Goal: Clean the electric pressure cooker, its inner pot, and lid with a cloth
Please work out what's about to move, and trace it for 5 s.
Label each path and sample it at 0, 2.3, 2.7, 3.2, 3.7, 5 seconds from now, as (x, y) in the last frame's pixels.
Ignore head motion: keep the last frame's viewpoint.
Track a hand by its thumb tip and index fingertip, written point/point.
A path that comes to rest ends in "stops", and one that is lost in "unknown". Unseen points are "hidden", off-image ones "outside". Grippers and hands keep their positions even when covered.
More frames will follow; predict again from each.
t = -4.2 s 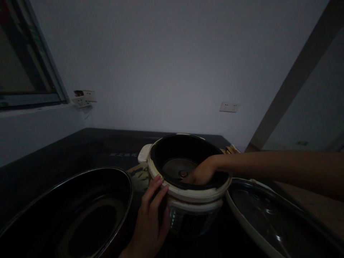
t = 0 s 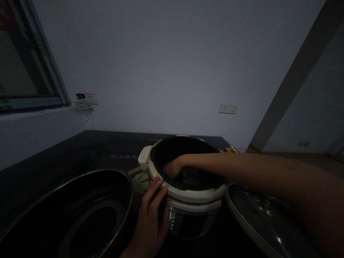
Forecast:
black cloth with white trim: hidden hidden (196, 161) (255, 203) (243, 193) (231, 176)
left hand: (162, 205)/(166, 187) (162, 206)/(166, 188) (164, 205)/(167, 187) (161, 206)/(168, 189) (161, 191)/(166, 175) (163, 195)/(165, 176)

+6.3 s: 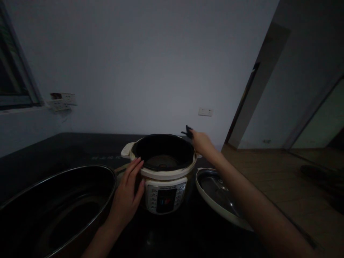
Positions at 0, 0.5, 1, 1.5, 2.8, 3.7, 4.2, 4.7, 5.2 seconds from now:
black cloth with white trim: (189, 133) (184, 143) (174, 138) (166, 133) (146, 135) (127, 144) (127, 145) (137, 166) (184, 174)
left hand: (143, 179)/(144, 162) (143, 180)/(144, 163) (142, 180)/(144, 163) (141, 180)/(144, 163) (140, 181)/(143, 163) (134, 179)/(129, 165) (133, 178)/(128, 165) (133, 178)/(128, 167) (136, 178)/(131, 165)
right hand: (195, 138)/(190, 133) (184, 150)/(185, 146) unknown

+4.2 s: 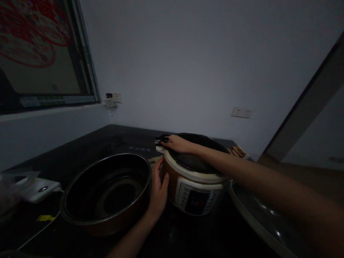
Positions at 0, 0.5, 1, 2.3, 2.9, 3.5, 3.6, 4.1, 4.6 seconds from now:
black cloth with white trim: (162, 140) (172, 162) (220, 179) (184, 210) (184, 180) (196, 214) (204, 209) (206, 193) (257, 205)
right hand: (161, 143)/(161, 146) (183, 177)/(167, 172) (235, 196)/(218, 194) (195, 225)/(187, 221) (190, 199)/(175, 189) (208, 225)/(204, 224) (216, 220)/(207, 221) (224, 202)/(206, 207) (256, 218)/(245, 191)

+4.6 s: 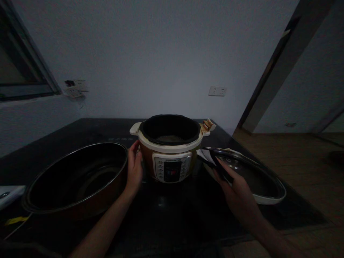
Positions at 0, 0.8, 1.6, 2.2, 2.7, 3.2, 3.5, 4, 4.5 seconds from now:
black cloth with white trim: (214, 162) (188, 176) (170, 195) (180, 196) (190, 165) (162, 171) (159, 175) (146, 152) (151, 178)
left hand: (140, 151)/(138, 142) (140, 152)/(138, 142) (142, 152)/(139, 142) (143, 153)/(138, 142) (143, 153)/(139, 142) (141, 151)/(139, 142) (139, 160)/(138, 150) (134, 191)/(137, 178) (133, 196)/(139, 183)
right hand: (213, 171)/(206, 153) (178, 181)/(191, 167) (174, 184)/(158, 181) (178, 185)/(175, 186) (181, 172)/(189, 156) (158, 186)/(147, 177) (156, 188)/(149, 179) (145, 163)/(136, 148) (153, 190)/(144, 182)

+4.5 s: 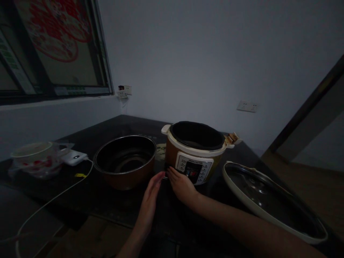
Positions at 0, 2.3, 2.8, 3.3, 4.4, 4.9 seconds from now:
black cloth with white trim: (170, 174) (166, 141) (168, 143) (169, 145) (165, 154) (165, 152)
left hand: (159, 181)/(163, 174) (165, 140)/(166, 134) unknown
right hand: (170, 185)/(164, 176) (179, 141)/(183, 146) (180, 141)/(183, 147) (178, 142)/(183, 146) (180, 143)/(184, 148) (182, 146)/(187, 149)

